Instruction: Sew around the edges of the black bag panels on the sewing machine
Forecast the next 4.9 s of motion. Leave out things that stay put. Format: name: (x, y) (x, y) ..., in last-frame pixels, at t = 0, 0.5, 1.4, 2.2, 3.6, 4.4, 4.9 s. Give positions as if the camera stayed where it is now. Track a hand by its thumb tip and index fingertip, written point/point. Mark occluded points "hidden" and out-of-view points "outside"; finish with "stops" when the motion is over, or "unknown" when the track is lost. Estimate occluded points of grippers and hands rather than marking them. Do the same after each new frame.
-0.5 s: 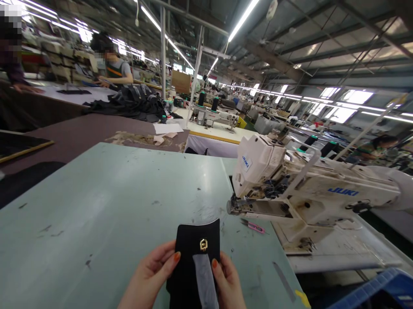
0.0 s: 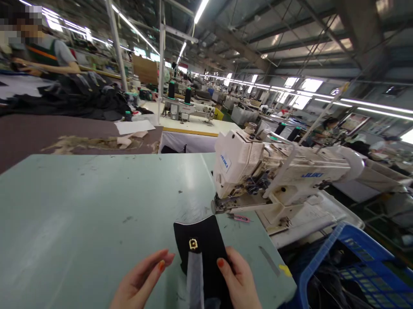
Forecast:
black bag panel with wrapped handle and gold fittings: (203, 268) (202, 262) (217, 262) (223, 263) stops
right hand: (220, 257)/(213, 263) (219, 261)/(216, 258) (229, 263)/(228, 272) (231, 264)/(227, 273) (237, 260)/(234, 275) (235, 259)/(233, 274) (235, 260)/(231, 272)

